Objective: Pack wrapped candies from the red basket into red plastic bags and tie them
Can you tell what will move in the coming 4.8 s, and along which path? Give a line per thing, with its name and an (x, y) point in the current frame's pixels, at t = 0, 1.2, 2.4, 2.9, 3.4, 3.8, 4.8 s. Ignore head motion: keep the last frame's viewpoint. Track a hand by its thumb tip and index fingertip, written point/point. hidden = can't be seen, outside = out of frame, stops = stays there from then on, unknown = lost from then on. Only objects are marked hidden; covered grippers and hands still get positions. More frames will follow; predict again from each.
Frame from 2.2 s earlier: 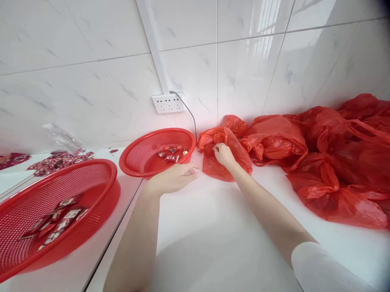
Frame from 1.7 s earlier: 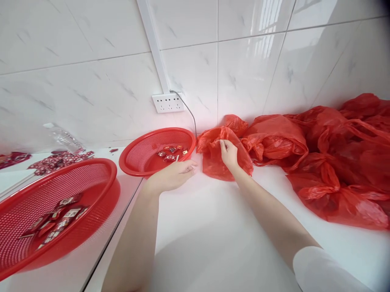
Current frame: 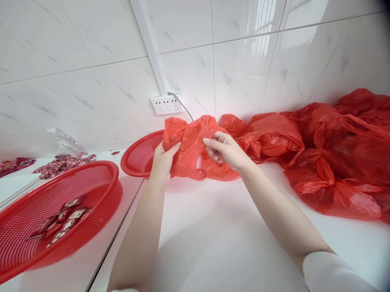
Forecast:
red plastic bag: (194, 146) (217, 183) (209, 207) (208, 201) (205, 200) (197, 208) (197, 208)
red perforated basket: (144, 154) (144, 154) (144, 154) (144, 154) (144, 154) (160, 151) (179, 139)
right hand: (205, 142)/(211, 145) (248, 177)/(236, 174) (235, 206)/(220, 188) (220, 212)/(205, 188) (218, 208)/(207, 187) (212, 172)/(206, 165) (209, 176)/(208, 178)

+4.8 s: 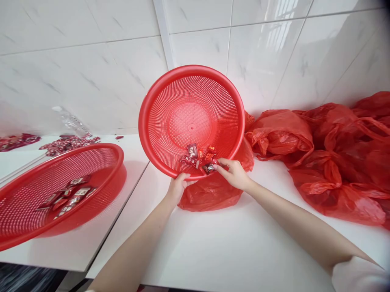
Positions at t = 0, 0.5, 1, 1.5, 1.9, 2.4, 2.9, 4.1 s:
red perforated basket: (191, 123) (201, 125) (194, 126) (195, 125) (215, 127) (194, 124) (198, 126) (179, 119)
large red and white wrapped candy: (191, 161) (191, 161) (191, 161) (191, 161) (203, 175) (212, 170) (212, 176) (202, 183)
small gold and red wrapped candy: (209, 168) (210, 170) (212, 172) (211, 193) stops
left hand: (191, 173)/(194, 167) (194, 177)/(196, 172) (187, 173)/(190, 169) (188, 175)/(192, 170) (195, 180)/(198, 174) (185, 174)/(191, 167) (187, 175)/(192, 169) (180, 170)/(183, 164)
right hand: (214, 167)/(212, 168) (209, 178)/(211, 159) (209, 175)/(206, 167) (212, 175)/(208, 170) (206, 184)/(202, 170) (211, 169)/(208, 169) (212, 165)/(209, 175) (211, 180)/(212, 184)

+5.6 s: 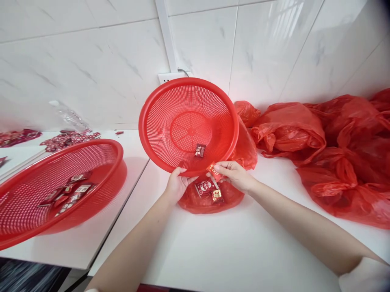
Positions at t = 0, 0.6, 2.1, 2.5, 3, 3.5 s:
red perforated basket: (189, 127) (183, 122) (226, 114) (191, 116) (192, 105) (231, 87)
red perforated basket: (61, 189) (61, 189) (61, 189) (61, 189) (61, 189) (43, 194)
small orange wrapped candy: (213, 169) (214, 173) hidden (224, 190) stops
dark red square wrapped candy: (200, 151) (200, 151) hidden (214, 173) (214, 179) (214, 179)
left hand: (187, 169)/(193, 163) (183, 168)/(187, 164) (200, 180)/(201, 170) (186, 169)/(192, 163) (180, 167)/(185, 161) (128, 162)/(124, 163)
right hand: (214, 168)/(209, 173) (210, 172)/(211, 175) (209, 189)/(204, 166) (214, 171)/(209, 171) (222, 154)/(219, 155) (245, 140)/(243, 139)

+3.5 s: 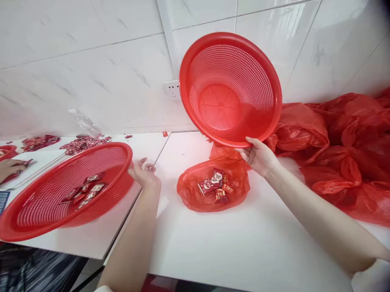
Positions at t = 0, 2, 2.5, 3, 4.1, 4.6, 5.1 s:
red plastic bag: (213, 187) (213, 187) (213, 187) (216, 187) (219, 158) (228, 153) (227, 169)
red perforated basket: (229, 92) (62, 195) stops
red perforated basket: (70, 189) (167, 134) stops
left hand: (137, 163)/(134, 163) (177, 159)/(187, 166) (187, 188)/(175, 188) (181, 191)/(190, 188) (168, 114)/(164, 132) (217, 153)/(213, 119) (223, 136)/(224, 145)
right hand: (245, 140)/(244, 139) (113, 195)/(110, 194) (209, 169)/(205, 170) (237, 160)/(251, 163) (268, 111)/(265, 104) (251, 125)/(246, 116) (237, 142)/(221, 135)

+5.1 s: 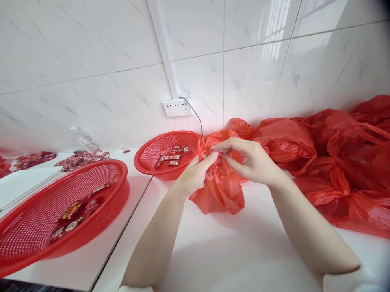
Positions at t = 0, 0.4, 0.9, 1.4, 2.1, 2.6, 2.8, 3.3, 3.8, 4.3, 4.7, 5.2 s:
red plastic bag: (218, 185) (205, 189) (206, 193) (209, 180) (212, 179) (220, 179) (224, 165) (224, 179) (217, 181) (210, 185) (210, 186) (356, 171)
left hand: (216, 152)/(218, 160) (203, 146)/(210, 162) (201, 144)/(210, 159) (215, 162)/(220, 162) (209, 160)/(213, 160) (192, 152)/(199, 159) (182, 153)/(183, 167) (182, 161)/(182, 173) (178, 167)/(175, 181) (179, 173)/(181, 166) (186, 166)/(185, 159) (189, 165)/(185, 158)
right hand: (229, 158)/(213, 152) (228, 151)/(221, 143) (239, 137)/(238, 140) (222, 169)/(213, 138) (224, 144)/(221, 150) (259, 113)/(257, 142) (285, 115)/(281, 138) (259, 128)/(269, 143) (251, 136)/(264, 151) (239, 150)/(243, 152) (212, 178)/(208, 180) outside/(377, 148)

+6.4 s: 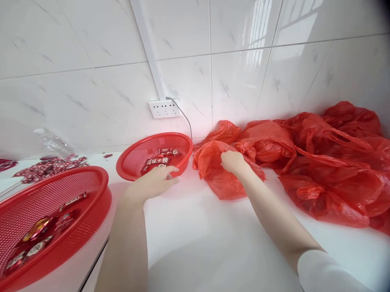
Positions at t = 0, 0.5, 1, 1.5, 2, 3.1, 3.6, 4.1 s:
red plastic bag: hidden (204, 157) (202, 140) (175, 152) (207, 191) (199, 169) (203, 192) (195, 184)
red plastic bag of spare bags: (225, 172) (224, 173) (227, 189) (224, 173) (217, 154) stops
left hand: (182, 177)/(180, 175) (193, 174)/(195, 171) (205, 159)/(203, 149) (162, 141)/(171, 146) unknown
right hand: (221, 164)/(222, 165) (212, 164)/(210, 166) (207, 165)/(203, 164) (215, 177)/(215, 176) (232, 125)/(209, 139) (210, 170)/(210, 177) (198, 202)/(212, 201) (213, 178)/(216, 178)

